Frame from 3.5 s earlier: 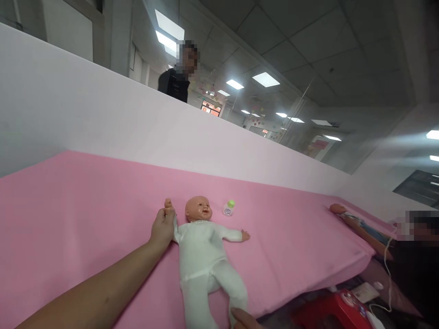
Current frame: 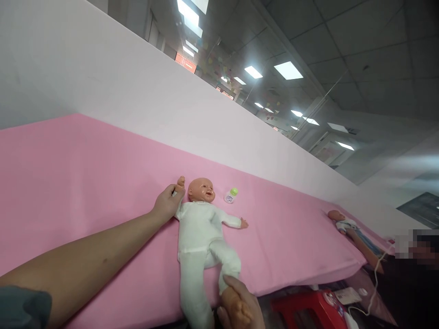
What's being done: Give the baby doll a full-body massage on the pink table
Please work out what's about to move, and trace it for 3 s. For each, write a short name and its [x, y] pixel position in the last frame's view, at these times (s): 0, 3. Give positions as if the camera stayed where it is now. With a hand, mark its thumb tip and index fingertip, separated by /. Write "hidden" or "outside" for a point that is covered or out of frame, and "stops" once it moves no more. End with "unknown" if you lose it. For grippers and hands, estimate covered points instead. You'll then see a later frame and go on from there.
left hand: [183, 189]/[181, 194] [165, 184]/[159, 179]
right hand: [221, 304]/[225, 275] [223, 242]/[224, 225]

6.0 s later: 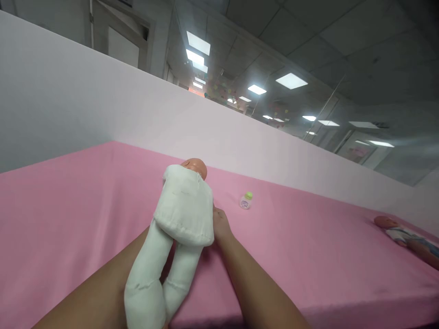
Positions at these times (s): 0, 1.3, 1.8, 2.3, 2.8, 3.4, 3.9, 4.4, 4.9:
baby doll with white cloth body: [184, 213] [210, 221] [209, 222] [207, 221] [206, 222] [208, 221] stops
right hand: [209, 203]/[207, 219] [222, 208]/[225, 207] [219, 210]/[227, 214] [211, 226]/[211, 233] [211, 223]/[209, 230] [217, 215]/[218, 221] [214, 215]/[217, 225] [214, 216]/[217, 224] [218, 210]/[217, 210]

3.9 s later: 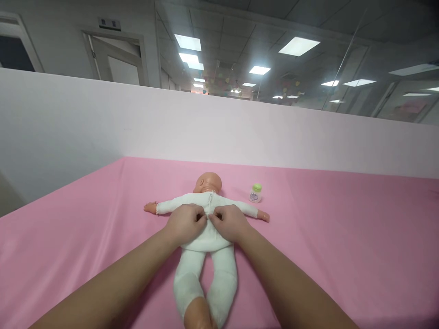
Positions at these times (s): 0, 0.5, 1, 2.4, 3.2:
left hand: [204, 216]/[199, 223] [206, 218]/[210, 218] [209, 218]/[211, 200] [209, 220]/[207, 198] [204, 212]/[200, 196]
right hand: [213, 213]/[219, 224] [215, 214]/[219, 223] [218, 208]/[218, 208] [215, 209]/[218, 197] [216, 209]/[219, 199]

